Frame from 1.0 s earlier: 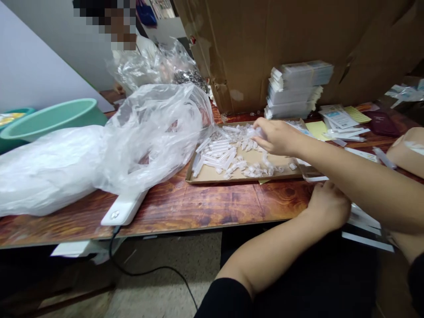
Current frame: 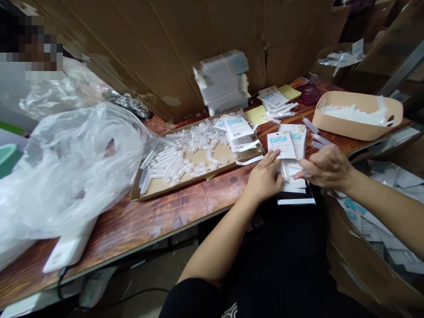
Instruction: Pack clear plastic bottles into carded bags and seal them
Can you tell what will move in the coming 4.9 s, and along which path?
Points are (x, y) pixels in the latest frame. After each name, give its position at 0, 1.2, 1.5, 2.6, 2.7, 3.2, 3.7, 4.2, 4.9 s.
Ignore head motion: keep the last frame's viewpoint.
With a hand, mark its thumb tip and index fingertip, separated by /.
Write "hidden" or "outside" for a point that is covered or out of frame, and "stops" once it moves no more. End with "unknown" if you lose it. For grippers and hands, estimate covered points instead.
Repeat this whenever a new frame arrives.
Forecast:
carded clear bag: (284, 154) (284, 150) (286, 147) (217, 131) stops
clear plastic bottle: hidden hidden hidden hidden (275, 119) (213, 102) (209, 127) (205, 155) (282, 169)
left hand: (277, 175)/(284, 161) (284, 167)/(289, 167) (276, 162)/(281, 168) (281, 176)/(282, 176) (282, 175)/(281, 175) (281, 176)/(281, 176) (286, 176)/(291, 169) (281, 175)/(283, 172) (280, 173)/(278, 168)
right hand: (293, 173)/(292, 167) (293, 162)/(289, 159) (294, 160)/(292, 168) (280, 119)/(281, 118) (275, 124)/(274, 121) (203, 99)/(210, 97) (173, 175)/(175, 179) (206, 158)/(201, 152) (287, 170)/(280, 171)

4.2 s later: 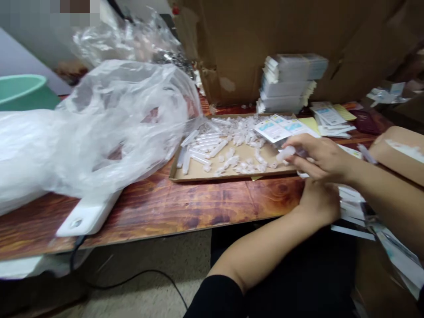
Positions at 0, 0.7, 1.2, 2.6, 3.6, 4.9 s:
carded clear bag: hidden (340, 169) (341, 170) (337, 169) (336, 161) (276, 118)
clear plastic bottle: (286, 154) (349, 191) (360, 192) (354, 192) hidden hidden
left hand: (338, 195)/(336, 192) (337, 194)/(332, 187) (343, 197)/(333, 190) (340, 193)/(331, 191) (344, 179)/(343, 173) (347, 197)/(338, 194)
right hand: (288, 157)/(280, 149) (357, 194)/(343, 193) (366, 203)/(367, 192) (363, 201)/(353, 198) (363, 179)/(354, 179) (343, 138)/(344, 138)

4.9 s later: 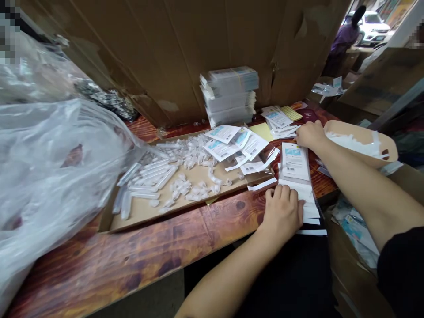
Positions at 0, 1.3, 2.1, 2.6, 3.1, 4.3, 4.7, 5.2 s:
carded clear bag: (295, 166) (292, 173) (292, 175) (292, 167) (292, 160) (296, 170) (305, 166) (308, 165)
clear plastic bottle: hidden (320, 183) (302, 194) hidden hidden hidden hidden hidden
thin white plastic tube: hidden hidden hidden (141, 188) (176, 181) (301, 181) hidden hidden
left hand: (301, 201)/(295, 199) (295, 195)/(292, 187) (299, 198)/(293, 192) unknown
right hand: (294, 139)/(296, 138) (319, 189)/(323, 176) (299, 187)/(303, 179) (158, 192)/(151, 193) (185, 182)/(176, 181) (298, 184)/(295, 176) (317, 174)/(307, 167) (319, 177)/(314, 175)

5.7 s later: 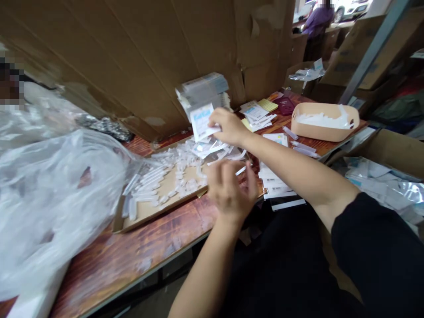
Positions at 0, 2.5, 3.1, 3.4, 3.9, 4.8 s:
carded clear bag: (276, 168) hidden (264, 160) (266, 158) (266, 160) (272, 160)
clear plastic bottle: hidden (147, 180) (274, 179) (272, 177) (276, 177) (280, 175)
right hand: (213, 134)/(208, 129) (157, 189)/(139, 191) (284, 188)/(273, 192) (279, 185)/(272, 181) (279, 180)/(280, 174) (287, 179)/(274, 161)

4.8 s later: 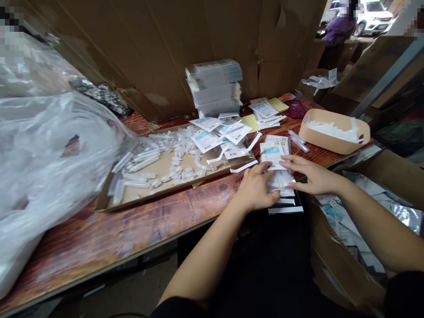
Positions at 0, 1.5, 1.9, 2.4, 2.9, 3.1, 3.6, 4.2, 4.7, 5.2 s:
carded clear bag: (276, 163) (225, 119) stops
carded clear bag: hidden (273, 161) (273, 161) (273, 161) (273, 161) (273, 161) (282, 163) (284, 156) (283, 158) (280, 158)
clear plastic bottle: (299, 143) (295, 138) (276, 102) (217, 124) (147, 151) (210, 143) (304, 185) (286, 176) stops
left hand: (277, 191)/(277, 174) (276, 181)/(274, 180) (275, 182)/(276, 184) unknown
right hand: (288, 185)/(277, 164) (297, 146)/(297, 140) (261, 113)/(264, 108) (150, 163)/(145, 162) (137, 161)/(140, 152) (197, 152)/(198, 141) (308, 190)/(308, 189) (286, 175)/(277, 167) (284, 188)/(278, 182) (287, 182)/(283, 161)

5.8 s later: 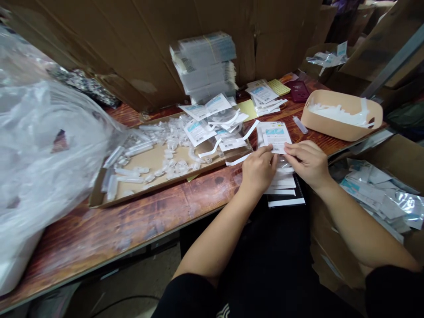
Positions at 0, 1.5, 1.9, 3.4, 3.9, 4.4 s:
carded clear bag: (276, 140) (214, 101) stops
carded clear bag: hidden (269, 145) (270, 148) hidden hidden (276, 156)
clear plastic bottle: (300, 125) (295, 153) (276, 168) hidden hidden hidden
thin white plastic tube: hidden hidden hidden hidden (137, 151) (194, 158)
left hand: (276, 153)/(276, 159) (269, 170)/(267, 160) (270, 171)/(271, 162) unknown
right hand: (285, 154)/(281, 156) (292, 156)/(293, 149) (274, 171)/(271, 168) (136, 158)/(135, 157) (143, 158)/(142, 153) (203, 172)/(200, 167)

